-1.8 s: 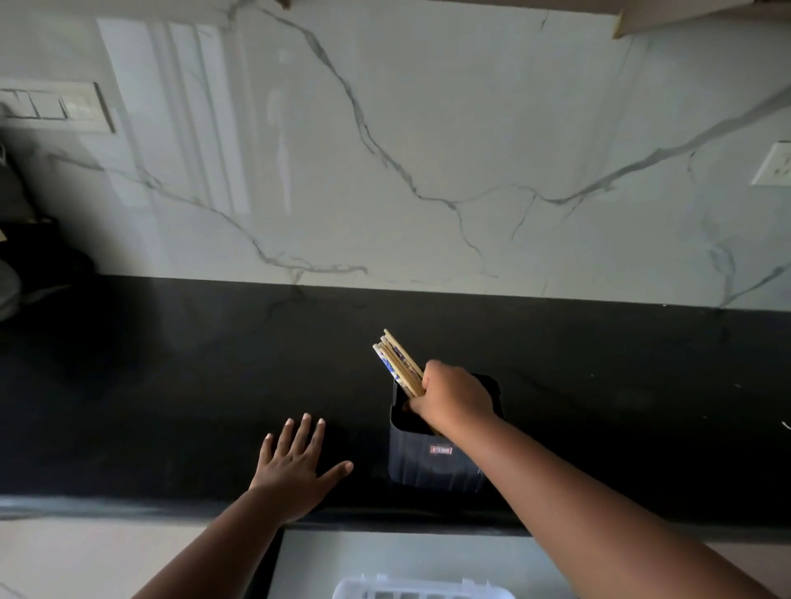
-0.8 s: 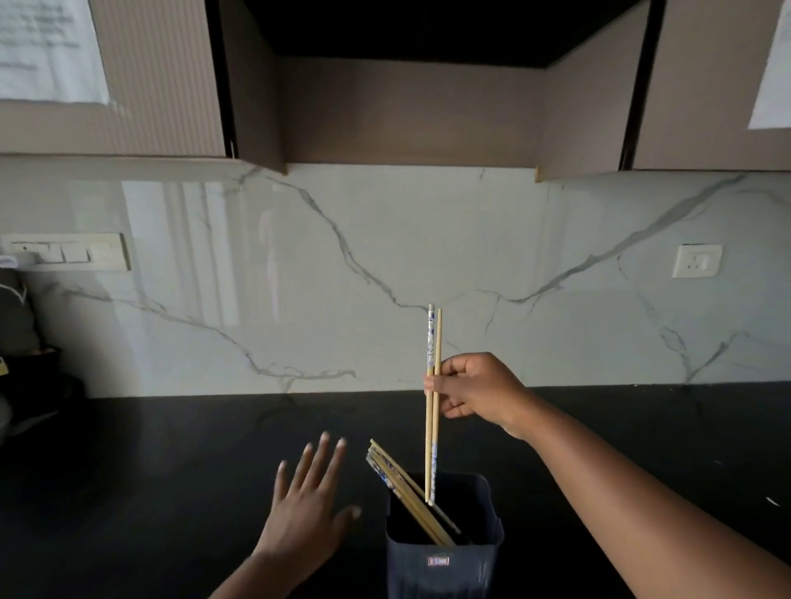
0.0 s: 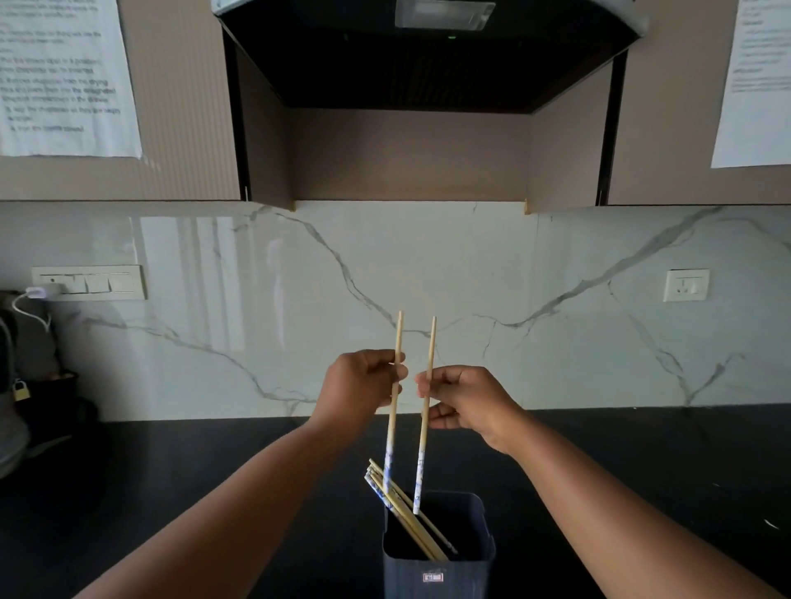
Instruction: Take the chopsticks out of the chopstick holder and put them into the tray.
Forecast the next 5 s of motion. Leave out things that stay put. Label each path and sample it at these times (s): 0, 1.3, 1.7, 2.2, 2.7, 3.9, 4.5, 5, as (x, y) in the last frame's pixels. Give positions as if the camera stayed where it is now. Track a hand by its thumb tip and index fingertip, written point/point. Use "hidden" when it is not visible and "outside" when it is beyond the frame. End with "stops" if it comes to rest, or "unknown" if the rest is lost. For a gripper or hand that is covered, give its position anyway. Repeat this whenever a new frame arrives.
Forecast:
pair of wooden chopsticks with blue-white ends: (409, 410) (415, 502) outside outside outside outside outside hidden
left hand: (398, 374)/(403, 360) (404, 431)/(407, 448) (345, 578)/(326, 554) outside/(327, 565) stops
right hand: (416, 383)/(413, 383) (411, 520)/(412, 512) outside outside outside outside (398, 562)/(391, 562) (403, 509)/(408, 507)

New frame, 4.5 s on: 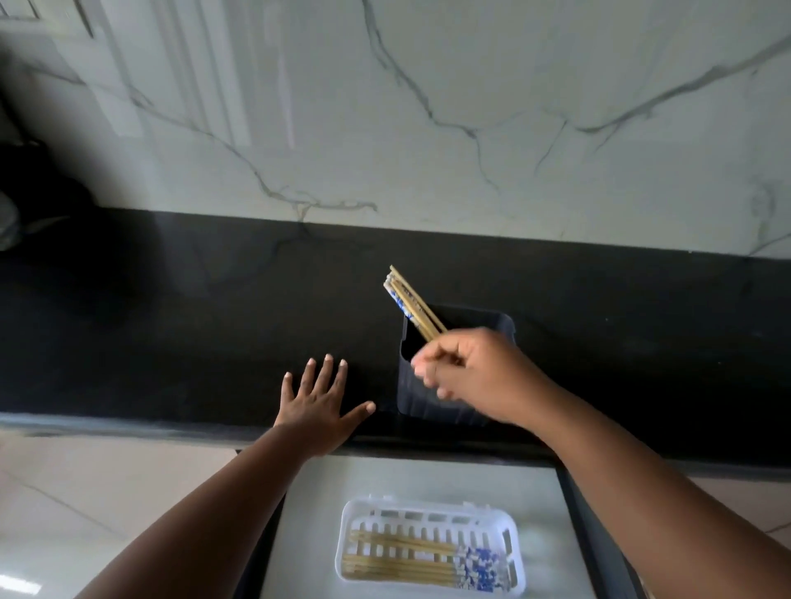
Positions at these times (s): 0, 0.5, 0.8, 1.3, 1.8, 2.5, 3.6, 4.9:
pair of wooden chopsticks with blue-white ends: hidden hidden (433, 316) (493, 236) (467, 224) (455, 254) (448, 249) (431, 541)
left hand: (371, 402)/(341, 358) (370, 402)/(341, 358) (371, 402)/(341, 358) (377, 349)/(360, 285) (435, 287)/(460, 289) (455, 199)/(457, 193) (439, 183)/(443, 192) (378, 400)/(356, 362)
right hand: (419, 370)/(412, 369) (425, 321)/(430, 320) (427, 319)/(438, 326) (474, 206)/(478, 203) (447, 181)/(447, 183) (436, 218)/(450, 159) (436, 289)/(432, 281) (472, 558)/(452, 553)

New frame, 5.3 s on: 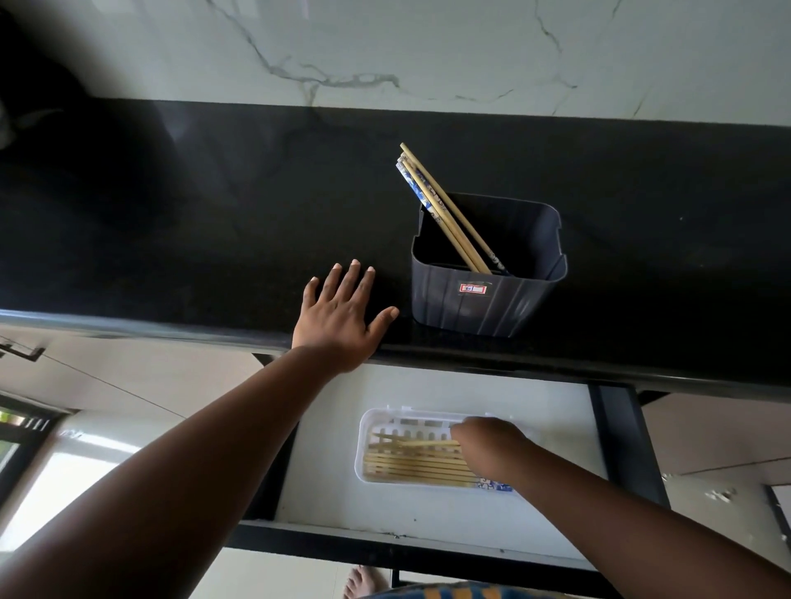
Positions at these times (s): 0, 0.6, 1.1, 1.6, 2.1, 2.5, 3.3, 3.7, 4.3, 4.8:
pair of wooden chopsticks with blue-white ends: hidden hidden hidden hidden hidden (450, 223) (506, 166) (500, 52) (514, 44) (467, 101)
left hand: (391, 305)/(368, 265) (391, 305)/(368, 266) (392, 306)/(369, 265) (392, 306)/(369, 265) (391, 305)/(366, 262) (393, 305)/(368, 262) (394, 308)/(367, 263) (405, 193)/(446, 100) (487, 45)/(509, 38) outside
right hand: (482, 442)/(468, 446) (476, 445)/(467, 445) (468, 445)/(463, 430) (485, 432)/(456, 420) (485, 244)/(473, 243) (447, 233)/(460, 229) (497, 139)/(507, 151) outside outside (455, 43)/(455, 24)

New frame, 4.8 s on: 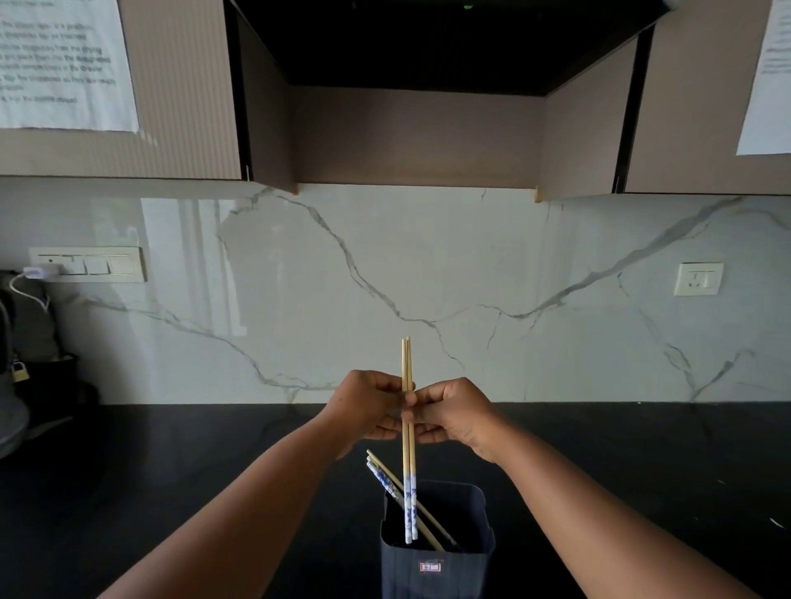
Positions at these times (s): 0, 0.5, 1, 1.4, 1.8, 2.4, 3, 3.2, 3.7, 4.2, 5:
pair of wooden chopsticks with blue-white ends: (409, 441) (408, 444) (411, 445) (410, 538) outside outside outside outside outside outside hidden
left hand: (414, 397)/(415, 392) (413, 390)/(410, 395) (409, 395)/(408, 399) (337, 429)/(354, 444) outside/(324, 562) outside/(326, 556) stops
right hand: (400, 415)/(399, 407) (396, 418)/(399, 416) (401, 442)/(401, 433) (408, 565)/(407, 546) outside outside outside outside outside outside (415, 506)/(419, 504)

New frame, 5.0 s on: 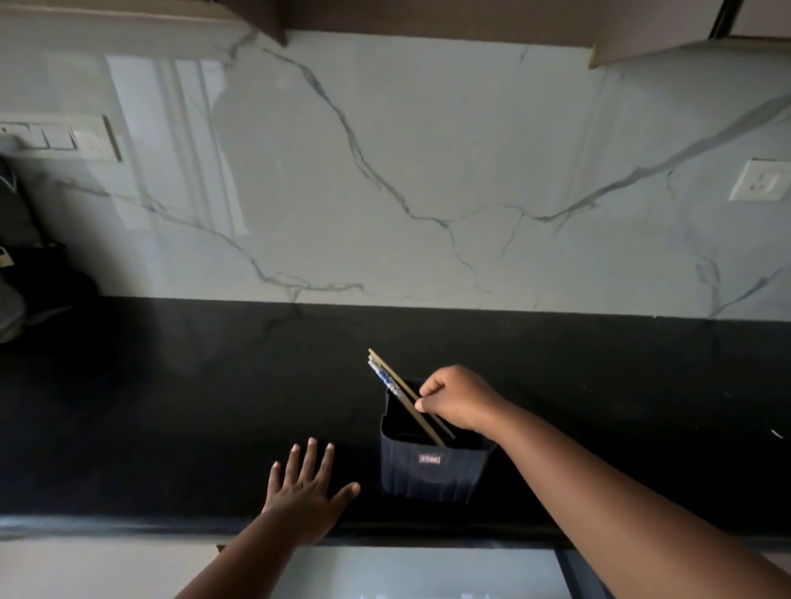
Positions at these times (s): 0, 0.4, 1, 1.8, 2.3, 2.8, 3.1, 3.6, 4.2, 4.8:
pair of wooden chopsticks with blue-white ends: (413, 395) (411, 403) (411, 400) (431, 302) (431, 291) (421, 307) (418, 314) (414, 323) (413, 370) outside
left hand: (354, 481)/(327, 440) (354, 482)/(327, 441) (354, 481)/(326, 439) (371, 386)/(394, 316) (426, 323)/(448, 325) (423, 219)/(417, 222) (427, 222)/(420, 223) (420, 226)/(411, 230) (371, 256)/(376, 287) (351, 468)/(322, 429)
right hand: (417, 404)/(421, 402) (410, 406)/(414, 405) (408, 404)/(408, 405) (422, 278)/(420, 277) (423, 254)/(417, 253) (413, 274)/(413, 259) (410, 289)/(419, 260) (407, 312)/(410, 305) (407, 380)/(407, 375) outside

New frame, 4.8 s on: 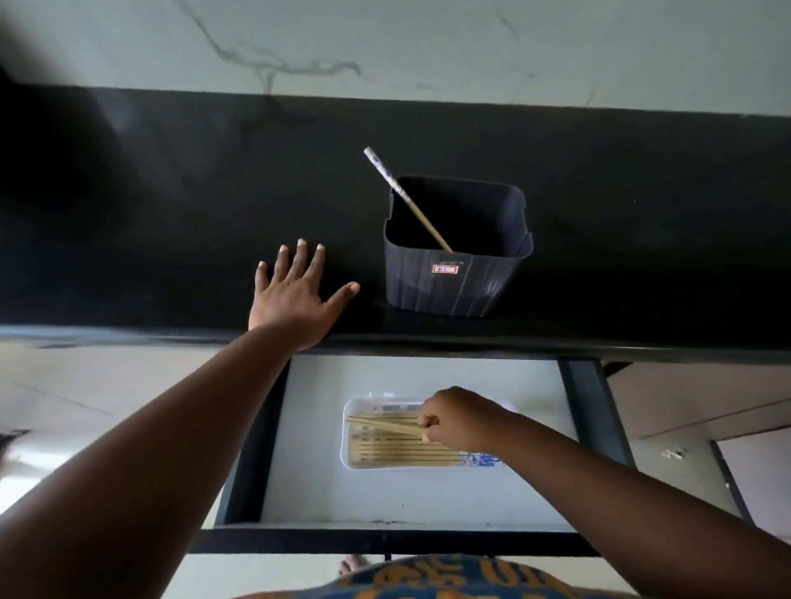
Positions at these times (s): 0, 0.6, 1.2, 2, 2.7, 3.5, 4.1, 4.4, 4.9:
single wooden chopstick with blue-white end: (415, 210) (415, 210) (415, 210) (420, 215) outside (455, 24) (421, 340) (427, 432) (425, 426)
left hand: (353, 283)/(317, 244) (354, 282)/(320, 241) (354, 281)/(320, 240) (353, 284)/(315, 237) (385, 156)/(334, 46) outside (362, 215)/(358, 203) (353, 287)/(330, 252) (352, 286)/(330, 250)
right hand: (429, 437)/(435, 431) (425, 449)/(419, 445) (434, 416)/(425, 414) (422, 225)/(434, 226) outside outside (423, 356)/(421, 353) (450, 430)/(451, 445) (438, 428)/(429, 435)

